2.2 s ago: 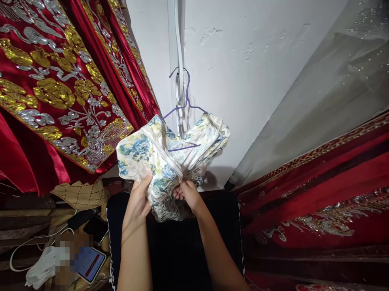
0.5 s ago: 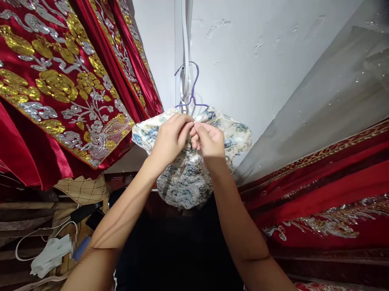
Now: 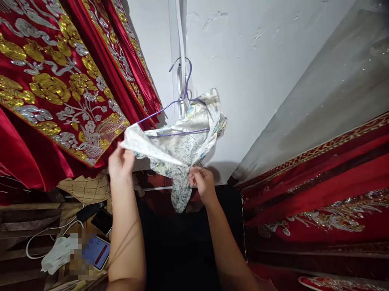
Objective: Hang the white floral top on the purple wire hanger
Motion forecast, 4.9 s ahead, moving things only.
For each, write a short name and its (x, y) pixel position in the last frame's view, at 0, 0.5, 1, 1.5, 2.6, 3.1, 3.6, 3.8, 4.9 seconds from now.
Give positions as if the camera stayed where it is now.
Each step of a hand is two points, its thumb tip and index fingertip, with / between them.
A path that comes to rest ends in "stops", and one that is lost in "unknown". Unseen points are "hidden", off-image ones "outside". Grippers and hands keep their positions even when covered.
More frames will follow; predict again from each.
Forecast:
white floral top: (181, 152) (187, 168) (184, 198) (179, 176) (196, 163) (210, 158) (214, 160) (212, 192) (176, 156)
purple wire hanger: (185, 103) (185, 103) (185, 103) (185, 103) (189, 103) (197, 92) (206, 84) (195, 145) (166, 87)
left hand: (121, 139)/(129, 140) (164, 168)/(165, 170) (185, 177)/(188, 169) (158, 170)/(160, 176) (150, 120)/(154, 117) (169, 106)/(172, 110) (203, 69)/(204, 89) (212, 128)/(186, 143) (156, 97)/(158, 95)
right hand: (191, 167)/(190, 178) (197, 178)/(199, 188) (185, 184)/(185, 182) unknown

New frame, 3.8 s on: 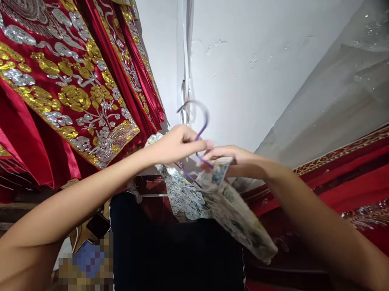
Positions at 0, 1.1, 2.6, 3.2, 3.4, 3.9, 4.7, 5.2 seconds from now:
white floral top: (210, 198) (177, 162) (176, 163) (188, 166) (187, 164) (184, 161) (178, 157) (195, 167)
purple wire hanger: (196, 154) (174, 100) (181, 118) stops
left hand: (212, 139)/(187, 151) (162, 108)/(164, 106) (169, 157)/(170, 159) (187, 195)/(188, 195) (187, 196)/(188, 201) (184, 186)/(184, 187) (126, 127)/(130, 130) (176, 181)/(175, 180)
right hand: (216, 172)/(204, 167) (194, 103)/(200, 105) unknown

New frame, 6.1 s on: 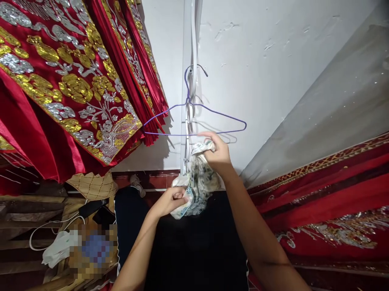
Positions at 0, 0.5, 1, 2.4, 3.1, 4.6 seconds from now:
white floral top: (196, 179) (190, 183) (187, 177) (197, 162) (192, 162) (197, 152)
purple wire hanger: (189, 108) (189, 108) (200, 110) (190, 105) (170, 106) (216, 82)
left hand: (189, 198)/(179, 201) (164, 197)/(163, 196) (154, 140)/(159, 136) (160, 114)/(164, 121) (172, 85)/(168, 101) (157, 96)/(160, 98)
right hand: (203, 152)/(195, 141) (205, 145)/(203, 147) (209, 151)/(212, 156) (247, 114)/(232, 117) (203, 127)/(195, 119) (223, 79)/(229, 93)

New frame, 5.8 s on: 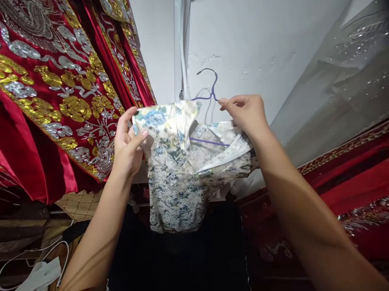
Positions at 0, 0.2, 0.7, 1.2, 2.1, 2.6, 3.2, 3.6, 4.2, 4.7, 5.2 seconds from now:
white floral top: (185, 164) (182, 163) (179, 168) (175, 180) (179, 176) (188, 174) (196, 172) (192, 173) (183, 172) (191, 208) (197, 198)
purple wire hanger: (212, 102) (199, 96) (203, 99) (186, 118) (191, 126) stops
left hand: (149, 130)/(136, 111) (139, 129)/(121, 110) (144, 137)/(127, 115) (133, 160)/(107, 143) (164, 197)/(155, 187) (186, 207)/(188, 205) (194, 198)/(194, 198) (194, 148)/(192, 152) (132, 169)/(135, 176) (186, 193)/(189, 197) (186, 190)/(177, 199)

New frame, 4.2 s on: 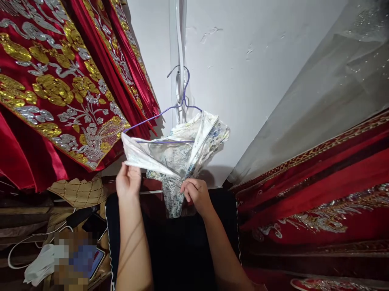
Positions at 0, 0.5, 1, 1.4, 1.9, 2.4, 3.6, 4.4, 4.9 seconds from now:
white floral top: (179, 160) (187, 195) (193, 185) (179, 172) (180, 171) (196, 163) (149, 208) (190, 164) (177, 155)
purple wire hanger: (184, 110) (184, 110) (184, 110) (184, 110) (193, 110) (184, 106) (161, 124) (195, 101) (165, 70)
left hand: (126, 157)/(131, 165) (182, 181)/(184, 185) (182, 178)/(173, 187) (150, 172)/(142, 178) (153, 137)/(154, 136) (149, 119)/(152, 120) (168, 88)/(165, 119) (173, 105)/(186, 99) (149, 80)/(159, 79)
right hand: (185, 186)/(182, 195) (197, 172)/(184, 183) (195, 167)/(194, 165) (196, 139)/(195, 143) (204, 149)/(202, 149) (239, 129)/(239, 139) (189, 124)/(188, 130) (227, 111)/(225, 117) (203, 75)/(211, 80)

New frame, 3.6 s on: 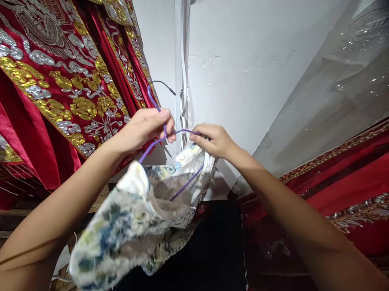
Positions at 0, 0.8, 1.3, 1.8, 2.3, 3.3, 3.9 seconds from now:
white floral top: (155, 210) (193, 172) (181, 164) (190, 180) (186, 174) (174, 173) (177, 173)
purple wire hanger: (167, 137) (196, 117) (171, 92) (184, 120) (181, 121) stops
left hand: (174, 110)/(170, 133) (177, 120)/(188, 115) (158, 99)/(165, 98) (165, 126)/(177, 118) (157, 143)/(155, 125) (156, 189)/(159, 191) (165, 190)/(165, 181)
right hand: (191, 137)/(190, 141) (225, 125)/(224, 130) (203, 95)/(211, 98) (217, 126)/(219, 132) (221, 138)/(219, 129) (185, 185)/(181, 197) (184, 188)/(183, 199)

